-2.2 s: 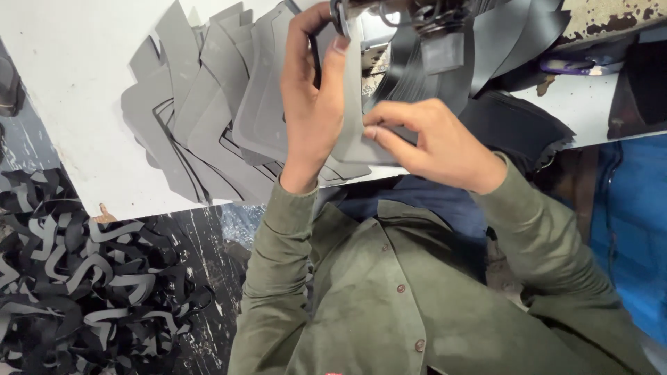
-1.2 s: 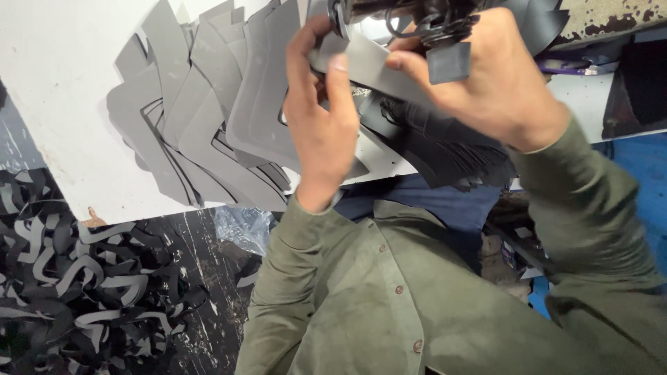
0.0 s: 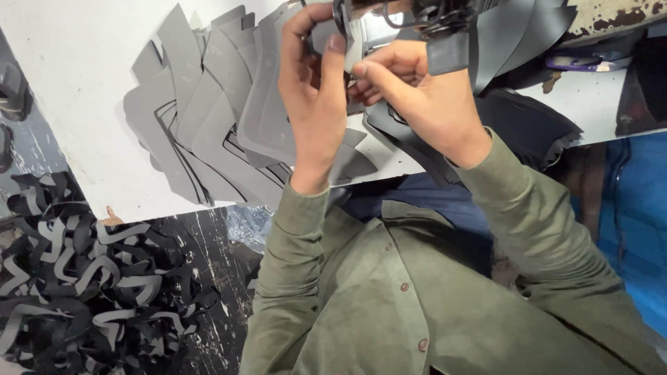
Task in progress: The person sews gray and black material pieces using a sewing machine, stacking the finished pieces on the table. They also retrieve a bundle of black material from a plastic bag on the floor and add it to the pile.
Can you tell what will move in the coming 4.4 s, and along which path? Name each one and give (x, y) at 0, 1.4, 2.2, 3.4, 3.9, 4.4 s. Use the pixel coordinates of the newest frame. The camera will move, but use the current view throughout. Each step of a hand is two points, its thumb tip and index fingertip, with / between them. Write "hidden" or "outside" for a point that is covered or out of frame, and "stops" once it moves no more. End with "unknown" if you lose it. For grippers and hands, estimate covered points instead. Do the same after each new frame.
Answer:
gray L-shaped material piece: (261, 125) (265, 104) (345, 181) (330, 151) (345, 144) (346, 130)
black L-shaped material piece: hidden (440, 95) (329, 193) (308, 172) (327, 168) (329, 161)
left hand: (339, 42)/(333, 21) (266, 122)/(246, 104) (296, 115)/(332, 104) (346, 68)/(328, 23) (350, 50)/(336, 31) (350, 69)/(330, 24)
right hand: (367, 71)/(357, 71) (466, 95)/(467, 109) (371, 202)/(371, 198) (348, 159)/(346, 153) (368, 142)/(363, 135) (368, 134)/(365, 125)

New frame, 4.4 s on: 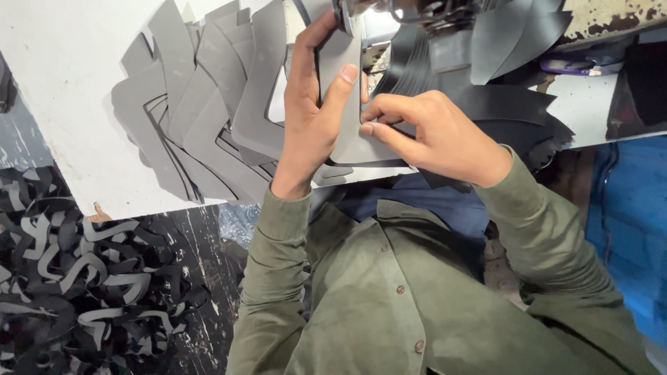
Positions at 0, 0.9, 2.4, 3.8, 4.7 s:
gray L-shaped material piece: (348, 127) (361, 66) (352, 52) hidden hidden
black L-shaped material piece: (329, 158) (327, 93) hidden hidden hidden
left hand: (353, 67)/(334, 20) (357, 78)/(337, 52) (344, 50)/(336, 29) (290, 136)/(267, 125) (296, 138)/(273, 128)
right hand: (370, 132)/(367, 124) (407, 56)/(420, 44) (369, 65)/(364, 68) outside outside

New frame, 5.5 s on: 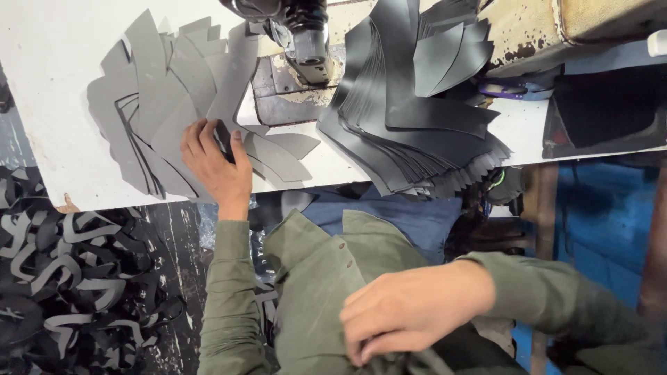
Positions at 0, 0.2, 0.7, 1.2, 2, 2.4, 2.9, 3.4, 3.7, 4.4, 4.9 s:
gray L-shaped material piece: (222, 112) (222, 112) (222, 112) (222, 112) (162, 126) (244, 134) (279, 168) (283, 168) (281, 164) (286, 172) (282, 152)
black L-shaped material piece: (406, 109) (406, 109) (406, 109) (406, 109) (383, 114) (275, 129) (298, 143) (274, 206) (272, 203) (272, 160) (269, 96)
left hand: (237, 133)/(215, 123) (235, 134)/(214, 123) (237, 134)/(215, 123) (237, 128)/(203, 110) (146, 133)/(158, 127) (235, 148)/(243, 145) (250, 90)/(282, 78) (277, 142)/(295, 149) (269, 132)/(290, 131) (232, 94)/(271, 89) (263, 79)/(252, 42)
right hand: (364, 364)/(363, 359) outside outside/(310, 374) (400, 85)/(417, 67) (383, 97)/(389, 105) (250, 150)/(250, 142) (292, 186)/(303, 193) (293, 177)/(301, 185) (294, 173)/(297, 177) (305, 184)/(304, 183) (293, 170)/(293, 169)

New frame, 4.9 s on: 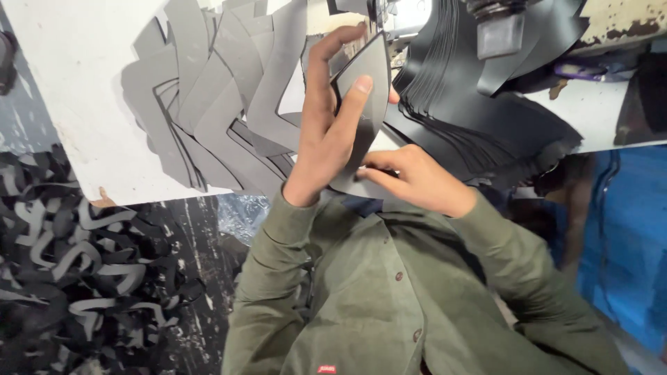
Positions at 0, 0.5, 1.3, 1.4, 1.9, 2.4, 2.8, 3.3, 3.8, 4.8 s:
gray L-shaped material piece: (356, 156) (342, 151) (364, 130) (369, 122) (376, 70) (388, 59) (372, 70) (373, 39) outside hidden
black L-shaped material piece: (337, 89) (339, 113) (342, 152) (349, 147) (354, 96) hidden hidden hidden hidden hidden
gray L-shaped material piece: (265, 112) (265, 112) (265, 112) (265, 112) (265, 112) (265, 112) (265, 112) (265, 112) (265, 112) (280, 107)
left hand: (365, 81)/(355, 36) (367, 44)/(361, 15) (375, 33)/(362, 11) (378, 38)/(364, 9) (383, 86)/(365, 54) (357, 20)/outside (363, 45)/(351, 11) (367, 49)/(359, 24) outside (272, 107)/(264, 97)
right hand: (366, 175)/(362, 172) (354, 167)/(359, 165) (388, 128)/(382, 125) (391, 122)/(388, 116) (413, 61)/(421, 50) (409, 72)/(415, 66) (390, 86)/(385, 88) (395, 57)/(385, 61) (459, 63)/(457, 51) (434, 106)/(432, 106)

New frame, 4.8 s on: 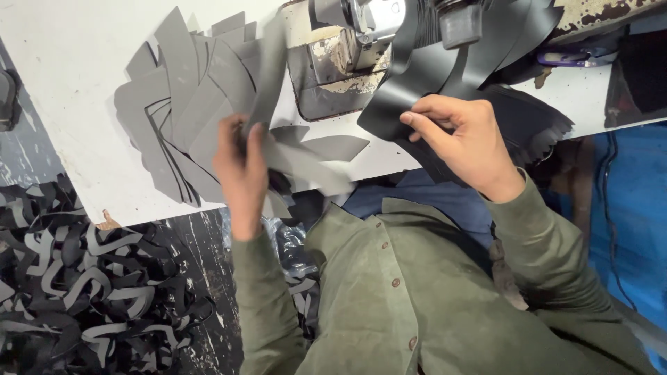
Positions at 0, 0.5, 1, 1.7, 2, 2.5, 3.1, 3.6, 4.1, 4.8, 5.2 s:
gray L-shaped material piece: (263, 130) (325, 156) (340, 178) (318, 174) (319, 163) (345, 144) (345, 87) (356, 78) (342, 90) (333, 60) (311, 28)
black L-shaped material piece: (401, 99) (348, 146) (328, 209) (310, 190) (302, 182) (328, 168) (329, 115) hidden hidden (352, 104) hidden
left hand: (256, 130)/(248, 121) (308, 143)/(316, 131) (319, 101)/(336, 70) (329, 60)/(331, 45) (342, 73)/(325, 33) (355, 60)/(334, 33) (355, 105)/(334, 76) (326, 47)/(316, 23) (337, 63)/(319, 40) (333, 73)/(323, 49) (323, 26)/(318, 15)
right hand: (408, 118)/(407, 117) (350, 172)/(348, 164) (361, 195)/(355, 186) (339, 180)/(338, 177) (341, 169)/(338, 163) (370, 143)/(366, 137) (378, 78)/(387, 65) (378, 86)/(380, 81) (362, 102)/(354, 102) (361, 86)/(351, 90) (383, 69)/(372, 65)

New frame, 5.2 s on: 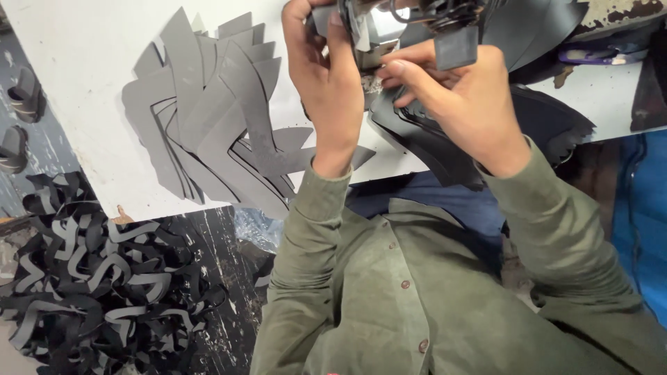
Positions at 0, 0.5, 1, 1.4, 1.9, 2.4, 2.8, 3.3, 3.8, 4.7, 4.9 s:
gray L-shaped material piece: (266, 149) (266, 149) (275, 148) (342, 190) (347, 182) (326, 169) (328, 157) (344, 142) (356, 86) (358, 78) (352, 82)
black L-shaped material piece: hidden (497, 86) (393, 110) (340, 210) (334, 209) (320, 193) (309, 179) (328, 167) (335, 99) hidden hidden
left hand: (338, 18)/(333, 7) (291, 129)/(259, 112) (270, 146)/(273, 138) (300, 118)/(322, 103) (346, 87)/(358, 57) (347, 66)/(348, 47) (350, 68)/(333, 16) (356, 54)/(342, 28) (365, 76)/(341, 45) (342, 48)/(330, 22) (341, 50)/(330, 25)
right hand: (398, 64)/(387, 60) (501, 73)/(513, 75) (409, 126)/(404, 121) (382, 194)/(373, 192) (370, 197)/(367, 191) (345, 182)/(344, 181) (351, 167)/(350, 162) (369, 145)/(363, 136) (386, 97)/(384, 82) (377, 90)/(371, 86) (367, 96)/(360, 95)

